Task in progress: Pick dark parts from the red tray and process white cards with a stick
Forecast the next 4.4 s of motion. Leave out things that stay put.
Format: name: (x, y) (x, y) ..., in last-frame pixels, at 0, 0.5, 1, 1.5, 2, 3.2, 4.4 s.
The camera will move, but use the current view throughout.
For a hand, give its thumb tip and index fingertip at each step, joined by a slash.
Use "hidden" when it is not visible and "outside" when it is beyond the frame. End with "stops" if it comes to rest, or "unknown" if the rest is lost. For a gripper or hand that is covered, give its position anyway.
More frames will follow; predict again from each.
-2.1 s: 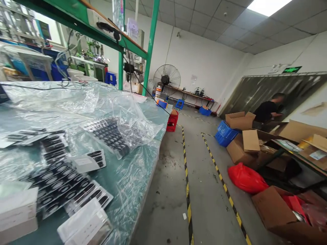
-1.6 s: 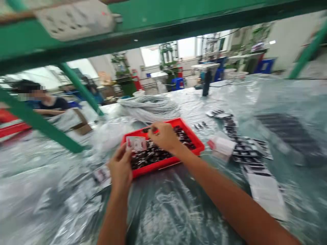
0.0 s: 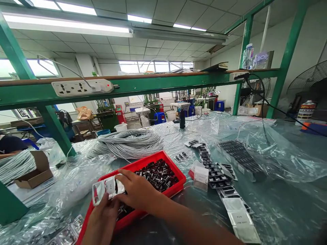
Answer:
thin wooden stick: hidden hidden hidden hidden hidden (164, 223) (155, 234)
white card with dark parts: (108, 190) (96, 196) (98, 196) (92, 199) hidden hidden hidden
white card with dark parts: (201, 177) (201, 177) (201, 177) (201, 177) (201, 177) outside outside
left hand: (113, 189)/(112, 188) (116, 196)/(110, 200) (108, 195)/(103, 198) (99, 196)/(96, 197) (64, 211)/(50, 204) outside outside
right hand: (113, 198)/(113, 178) (108, 204)/(107, 183) (105, 206)/(113, 188) (123, 198)/(124, 190) (185, 171)/(183, 157) (172, 217)/(169, 216) (140, 225)/(159, 238)

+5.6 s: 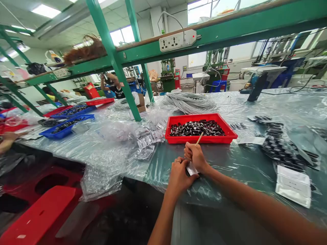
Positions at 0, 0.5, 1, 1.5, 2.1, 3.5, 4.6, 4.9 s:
thin wooden stick: (196, 147) (205, 151) (205, 145) (205, 140) stops
white card with dark parts: (192, 169) (192, 169) (183, 132) (185, 120) (181, 123) (173, 122) (175, 121) (176, 125)
left hand: (197, 175)/(190, 165) (198, 175)/(191, 163) (185, 136)/(178, 129) (186, 119)/(184, 116) (176, 119)/(176, 120) (175, 120)/(173, 121) (179, 122)/(174, 119) (180, 125)/(177, 120)
right hand: (184, 143)/(192, 154) (194, 147)/(203, 158) (196, 137)/(190, 132) (183, 121)/(182, 117) (185, 124)/(183, 116) (188, 124)/(186, 120) (178, 126)/(183, 122) (184, 129)/(185, 126)

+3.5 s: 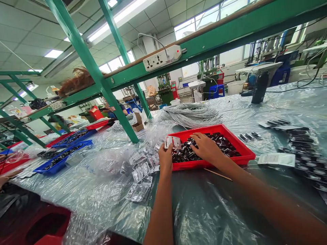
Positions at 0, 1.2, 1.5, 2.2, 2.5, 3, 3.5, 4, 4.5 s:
thin wooden stick: (218, 174) (218, 174) (218, 174) (218, 174) (218, 174) (230, 187) (211, 171) (221, 185) (208, 182)
white card with dark parts: (276, 159) (276, 159) (276, 159) (265, 159) (263, 169) (206, 217) (209, 207) (207, 210) (206, 217)
left hand: (174, 143)/(172, 142) (178, 145)/(172, 141) (180, 148)/(176, 142) (158, 145)/(155, 138) (168, 163)/(169, 157) (212, 221)/(199, 198) (213, 211)/(203, 191) (216, 215)/(202, 192) (211, 223)/(199, 202)
right hand: (190, 145)/(187, 139) (178, 149)/(183, 144) (186, 151)/(187, 148) (282, 163)/(269, 162) (269, 175)/(255, 170) (243, 187)/(239, 188) (196, 165)/(207, 179) (203, 185)/(219, 199) (192, 176)/(204, 191)

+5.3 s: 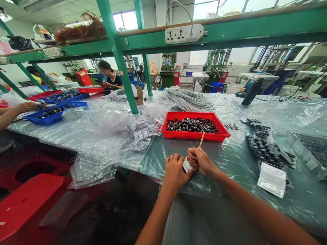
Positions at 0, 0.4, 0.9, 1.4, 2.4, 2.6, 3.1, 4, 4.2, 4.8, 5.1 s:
thin wooden stick: (200, 146) (195, 142) (189, 142) (205, 140) (205, 153) stops
white card with dark parts: (188, 165) (186, 166) (190, 165) (188, 163) (187, 112) (186, 113) (184, 111) (181, 110) (179, 110) (165, 109) hidden
left hand: (193, 170)/(186, 159) (189, 172)/(183, 161) (189, 171)/(182, 164) (188, 170)/(181, 158) (182, 115)/(180, 116) (177, 113)/(176, 116) (183, 115)/(180, 114) (179, 112)/(176, 112) (182, 115)/(178, 113) (167, 112)/(161, 111) (155, 112)/(144, 106)
right hand: (187, 149)/(197, 159) (182, 140)/(188, 151) (177, 144)/(184, 154) (198, 147)/(202, 153) (185, 118)/(184, 117) (187, 118)/(186, 111) (183, 120)/(180, 113) (183, 119)/(178, 112) (182, 120)/(178, 111) (188, 114)/(184, 109) (201, 111)/(198, 105)

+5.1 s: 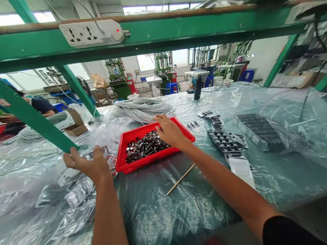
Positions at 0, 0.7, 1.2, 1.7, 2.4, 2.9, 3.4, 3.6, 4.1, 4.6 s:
thin wooden stick: (181, 179) (181, 179) (183, 180) (178, 152) (172, 159) (167, 167) (173, 164) (172, 165) (161, 175) (171, 170)
white card with dark parts: hidden (192, 137) (150, 191) (167, 185) (167, 186) (166, 190) (164, 193) (164, 193) (164, 198) (165, 194)
left hand: (100, 148)/(76, 146) (115, 144)/(105, 139) (153, 195)/(145, 181) (173, 190)/(163, 179) (172, 191)/(162, 182) (173, 191)/(163, 183) (168, 195)/(159, 186) (168, 197)/(160, 187) (172, 195)/(163, 188) (168, 203)/(160, 190)
right hand: (159, 127)/(154, 120) (190, 134)/(185, 132) (196, 171)/(190, 174) (164, 153)/(173, 163) (161, 145)/(167, 163) (154, 160)/(165, 176) (161, 154)/(166, 172) (159, 154)/(164, 174) (146, 178)/(162, 190) (157, 161)/(163, 180)

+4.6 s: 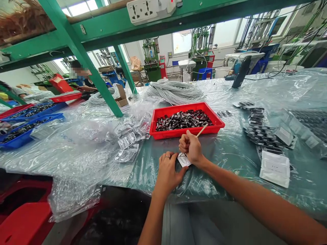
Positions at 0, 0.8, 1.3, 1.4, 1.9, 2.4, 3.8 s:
white card with dark parts: (184, 160) (179, 150) (173, 111) (172, 107) (172, 112) (170, 114) (167, 116)
left hand: (185, 166)/(180, 155) (176, 159)/(169, 144) (176, 116)/(170, 109) (176, 112)/(171, 106) (172, 117)/(168, 112) (169, 116)/(167, 113) (165, 112)/(165, 112)
right hand: (185, 129)/(186, 146) (191, 141)/(195, 142) (175, 117)/(172, 108) (173, 112)/(170, 106) (174, 118)/(173, 120) (170, 118)/(167, 109) (171, 119)/(166, 111)

